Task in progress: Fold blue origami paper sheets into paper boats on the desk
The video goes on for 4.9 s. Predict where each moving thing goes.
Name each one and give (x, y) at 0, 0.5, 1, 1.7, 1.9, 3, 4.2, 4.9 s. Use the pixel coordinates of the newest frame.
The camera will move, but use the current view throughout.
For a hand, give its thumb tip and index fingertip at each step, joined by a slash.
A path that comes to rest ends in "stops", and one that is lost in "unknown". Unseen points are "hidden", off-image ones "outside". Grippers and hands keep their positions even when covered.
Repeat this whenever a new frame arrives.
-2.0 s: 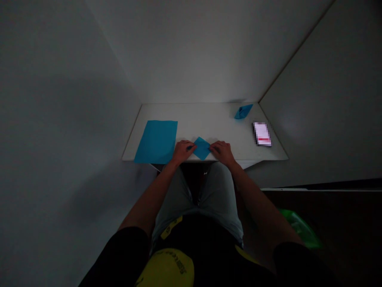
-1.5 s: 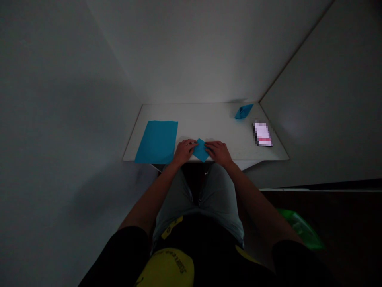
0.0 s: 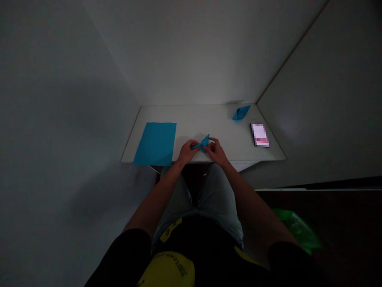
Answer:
left hand: (201, 147)/(198, 145) (205, 154)/(201, 146) (202, 154)/(200, 144) (201, 151)/(200, 146) (202, 152)/(200, 146) (199, 146)/(197, 145) (197, 145)/(194, 146) (184, 135)/(187, 142)

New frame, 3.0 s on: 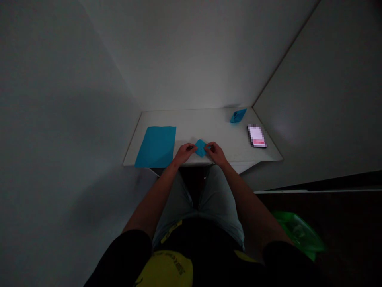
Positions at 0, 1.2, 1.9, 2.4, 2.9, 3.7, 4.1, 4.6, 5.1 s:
blue origami paper boat: (201, 147) (199, 145) (199, 148) (227, 130) (241, 120) stops
blue origami paper sheet: (156, 147) (156, 147) (156, 147) (156, 147) (156, 147) (162, 148) (193, 150) (200, 148) (199, 147)
left hand: (198, 148)/(196, 147) (196, 147)/(193, 148) (183, 138)/(187, 145) (186, 141)/(190, 144) (190, 142)/(192, 146) (163, 174)/(163, 158) (184, 169)/(190, 159) (186, 153)/(184, 157) (187, 151)/(187, 144)
right hand: (204, 148)/(205, 147) (205, 148)/(211, 144) (207, 153)/(208, 149) (232, 147)/(227, 143) (236, 125)/(240, 124) (199, 159)/(197, 152) (207, 164)/(197, 153) (210, 152)/(210, 153) (211, 154)/(208, 141)

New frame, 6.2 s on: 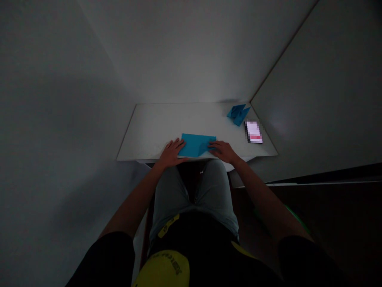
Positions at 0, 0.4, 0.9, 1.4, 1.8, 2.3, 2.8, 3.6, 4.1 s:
left hand: (188, 159)/(186, 143) (186, 151)/(185, 142) (200, 148)/(197, 147) (194, 148)/(199, 149) (192, 152)/(194, 145) (191, 158)/(193, 150) (189, 149)/(191, 145) (188, 160)/(190, 150) (183, 142)/(181, 142)
right hand: (209, 151)/(207, 147) (205, 146)/(206, 139) (204, 148)/(205, 147) (202, 154)/(201, 153) (195, 153)/(194, 148) (199, 155)/(198, 144) (204, 150)/(203, 146) (205, 159)/(204, 149) (211, 142)/(211, 136)

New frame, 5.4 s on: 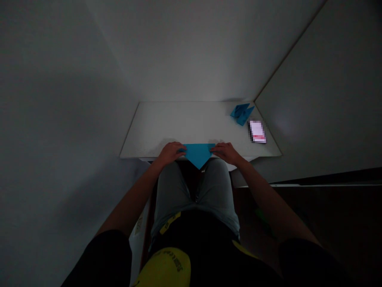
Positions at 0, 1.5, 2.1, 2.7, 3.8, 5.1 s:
blue origami paper sheet: (198, 154) (200, 157) (199, 140) (201, 141) (195, 136) (195, 146)
left hand: (185, 153)/(187, 150) (185, 156)/(186, 154) (190, 148)/(187, 144) (188, 143)/(184, 146) (187, 149)/(185, 144) (189, 151)/(190, 148)
right hand: (213, 152)/(209, 151) (212, 156)/(211, 154) (211, 146)/(212, 142) (208, 145)/(209, 141) (194, 135)/(200, 127) (202, 151)/(201, 147)

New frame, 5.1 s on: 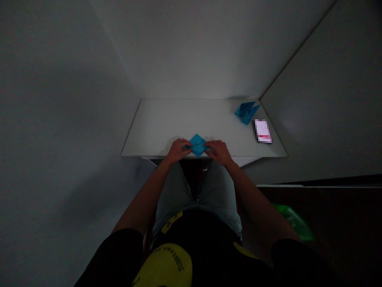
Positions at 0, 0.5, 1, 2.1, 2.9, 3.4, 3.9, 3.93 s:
blue origami paper sheet: (198, 145) (197, 147) (199, 153) (201, 137) (204, 140) (199, 140) stops
left hand: (192, 150)/(193, 147) (191, 144)/(192, 137) (191, 159)/(196, 152) (200, 144)/(199, 138) (201, 149)/(202, 139) (194, 142)/(197, 134) (198, 143)/(195, 137) (198, 142)/(196, 138)
right hand: (205, 151)/(204, 146) (206, 144)/(202, 138) (204, 160)/(201, 149) (201, 140)/(201, 138) (200, 142)/(203, 132) (206, 140)/(203, 135) stops

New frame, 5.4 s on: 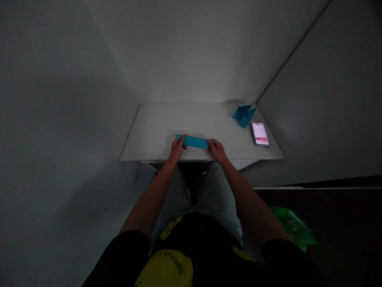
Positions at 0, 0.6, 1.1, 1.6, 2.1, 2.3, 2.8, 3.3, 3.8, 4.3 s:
blue origami paper boat: (246, 118) (246, 118) (246, 118) (246, 118) (246, 118) (246, 118) (244, 116) (210, 123) (197, 144) (197, 150)
blue origami paper sheet: (196, 142) (195, 146) (193, 146) (231, 113) (227, 113) stops
left hand: (183, 134)/(187, 141) (183, 134)/(183, 143) (184, 135)/(186, 141) (188, 137)/(189, 139) (190, 138)/(190, 141) (191, 138)/(191, 141) (193, 139)/(191, 142) (191, 139)/(186, 133) (193, 139)/(187, 130) (192, 141)/(189, 133)
right hand: (208, 139)/(209, 147) (207, 156)/(204, 149) (207, 158)/(203, 156) (235, 129)/(232, 125) (233, 120)/(235, 118) (239, 123)/(243, 120) (243, 125)/(245, 124) (214, 136)/(211, 135) (200, 155)/(199, 157) (198, 147)/(197, 144)

